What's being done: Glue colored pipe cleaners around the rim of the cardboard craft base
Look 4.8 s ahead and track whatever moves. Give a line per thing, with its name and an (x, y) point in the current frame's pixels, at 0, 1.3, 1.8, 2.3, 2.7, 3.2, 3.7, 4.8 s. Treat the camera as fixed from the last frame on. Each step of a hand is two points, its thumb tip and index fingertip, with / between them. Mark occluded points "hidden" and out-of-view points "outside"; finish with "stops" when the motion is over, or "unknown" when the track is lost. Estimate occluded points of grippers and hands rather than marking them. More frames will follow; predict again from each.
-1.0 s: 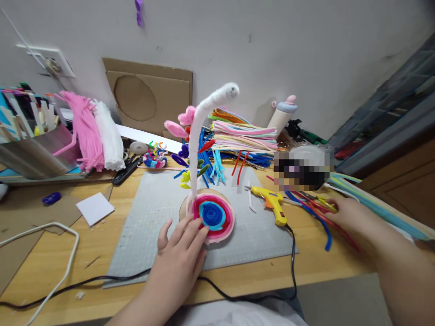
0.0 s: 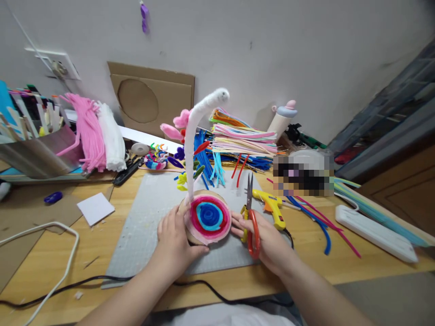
round cardboard craft base with pipe cleaner spiral and flower stem: (207, 216) (212, 221) (219, 212) (224, 206) (225, 206) (225, 205) (225, 204) (222, 211)
red and yellow scissors: (249, 220) (262, 241) (263, 247) (265, 241) (262, 236) (262, 233) (262, 231) (313, 217)
left hand: (200, 245)/(190, 206) (202, 242)/(219, 230) (218, 230)/(227, 218) (230, 233)/(239, 218) (231, 232)/(238, 219) (232, 232)/(239, 223) (230, 231)/(237, 216) (216, 239)/(232, 219)
right hand: (238, 217)/(239, 212) (248, 249)/(253, 233) (254, 255)/(268, 252) (255, 247)/(272, 253) (252, 242)/(266, 241) (251, 239)/(267, 242) (251, 235)/(266, 238) (253, 222)/(246, 207)

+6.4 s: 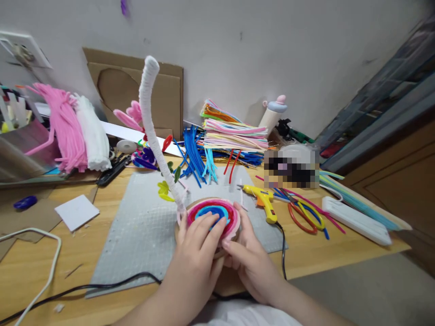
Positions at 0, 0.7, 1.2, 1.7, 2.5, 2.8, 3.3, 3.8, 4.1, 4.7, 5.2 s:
round cardboard craft base with pipe cleaner spiral and flower stem: (209, 215) (198, 230) (189, 212) stops
yellow hot glue gun: (264, 198) (264, 198) (264, 198) (264, 198) (278, 184) (279, 183) (338, 195) (253, 212) (241, 206) (232, 202) (233, 207)
long light pink pipe cleaner: hidden (138, 215) (125, 228) (119, 277) (132, 294) (135, 294) (123, 302) (131, 300) (139, 298) (142, 300) (136, 304)
left hand: (218, 245)/(228, 223) (159, 252)/(161, 241) (179, 250)/(188, 244) (191, 261)/(201, 258) (210, 262)/(217, 248) (218, 262)/(220, 243) (233, 262)/(239, 253) (211, 263)/(224, 236) (227, 267)/(237, 238) (231, 270)/(241, 251) (229, 276)/(239, 259)
right hand: (224, 238)/(233, 205) (230, 235)/(213, 212) (214, 207)/(215, 194) (220, 189)/(218, 183) (276, 200)/(274, 193) (271, 194)/(274, 193) (333, 197)/(319, 205) (247, 221)/(242, 218) (237, 214)/(228, 209) (228, 208)/(225, 207) (230, 214)/(232, 218)

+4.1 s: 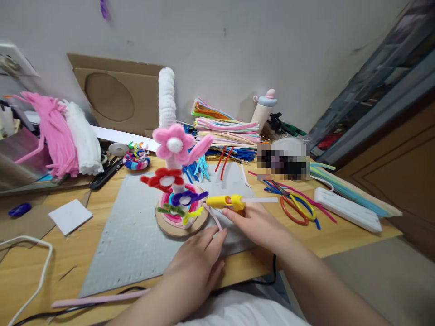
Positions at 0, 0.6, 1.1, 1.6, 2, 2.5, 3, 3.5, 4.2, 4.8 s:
yellow hot glue gun: (228, 202) (221, 198) (222, 204) (222, 219) (221, 216) (217, 226) (208, 246) (193, 246) (210, 243) (212, 237)
long light pink pipe cleaner: (129, 296) (131, 297) (126, 301) (120, 304) (116, 307) (112, 308) (107, 311) (104, 313) stops
left hand: (217, 262)/(227, 233) (220, 265)/(231, 246) (218, 270)/(228, 254) (219, 273)/(227, 260) (218, 274)/(227, 257) (216, 278)/(224, 266) (201, 288)/(216, 273) (204, 288)/(212, 279) (201, 287)/(216, 270) (201, 282)/(214, 269)
right hand: (224, 210)/(217, 206) (216, 205)/(215, 204) (219, 211)/(223, 214) (221, 227)/(223, 233) (221, 221)/(220, 221) (216, 233)/(222, 245) (211, 251)/(215, 257) (198, 249)/(200, 251) (213, 248)/(215, 255) (217, 243)/(221, 249)

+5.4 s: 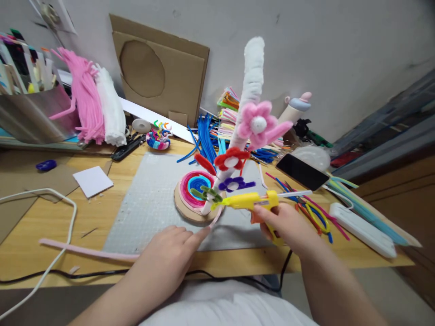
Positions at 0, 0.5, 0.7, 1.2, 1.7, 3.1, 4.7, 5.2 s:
yellow hot glue gun: (258, 203) (266, 193) stops
long light pink pipe cleaner: (122, 257) (121, 255) (120, 252) (121, 250) (122, 251) (125, 206) (136, 220) (137, 237)
left hand: (190, 246)/(212, 226) (183, 243)/(201, 230) (181, 241)/(198, 230) (181, 242)/(201, 230) (183, 244)/(201, 232) (183, 211)/(190, 215) (193, 232)/(200, 218) (193, 238)/(204, 217)
right hand: (251, 205)/(255, 222) (272, 202)/(266, 195) (276, 199)/(276, 189) (228, 222)/(213, 211) (227, 224)/(210, 211) (229, 228)/(207, 218) (231, 205)/(228, 184) (224, 221)/(217, 197)

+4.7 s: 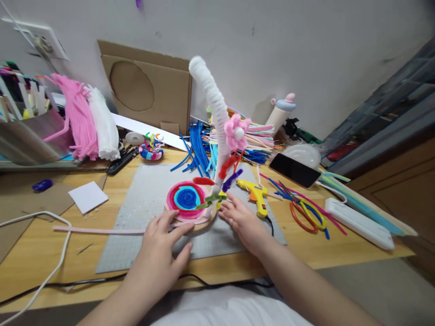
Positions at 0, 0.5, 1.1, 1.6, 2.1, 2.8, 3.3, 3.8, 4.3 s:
yellow hot glue gun: (256, 194) (256, 194) (256, 194) (256, 194) (256, 194) (256, 192) (282, 195) (257, 218) (244, 217)
long light pink pipe cleaner: (129, 233) (130, 250) (111, 281) (111, 281) (111, 281) (130, 278) (134, 271) (135, 267) (133, 267)
left hand: (187, 240)/(194, 225) (189, 246)/(198, 224) (174, 212)/(168, 193) (181, 243)/(176, 212) (187, 240)/(182, 211) (199, 244)/(201, 237) (199, 240)/(211, 230) (198, 240)/(211, 232) (198, 240)/(205, 237)
right hand: (224, 210)/(220, 189) (219, 226)/(211, 203) (221, 236)/(210, 209) (234, 225)/(213, 207) (234, 231)/(213, 209) (256, 200)/(262, 203) (278, 203)/(273, 203) (248, 227)/(245, 228) (236, 226)/(229, 222)

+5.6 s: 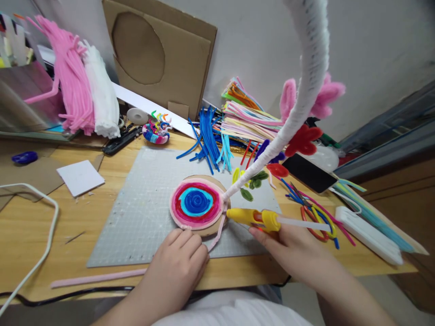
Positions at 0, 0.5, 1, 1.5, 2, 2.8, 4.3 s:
yellow hot glue gun: (257, 218) (251, 229) (236, 237) (219, 238) (229, 236) (273, 231) (283, 202)
left hand: (204, 252)/(202, 262) (198, 262)/(204, 261) (199, 264)/(208, 253) (197, 264)/(200, 264) (198, 264)/(204, 259) (196, 264)/(204, 257) (193, 265)/(200, 257)
right hand: (250, 227)/(245, 229) (244, 240)/(238, 236) (231, 247)/(229, 247) (218, 249)/(214, 248) (224, 247)/(218, 245) (272, 234)/(264, 247) (242, 221)/(226, 210)

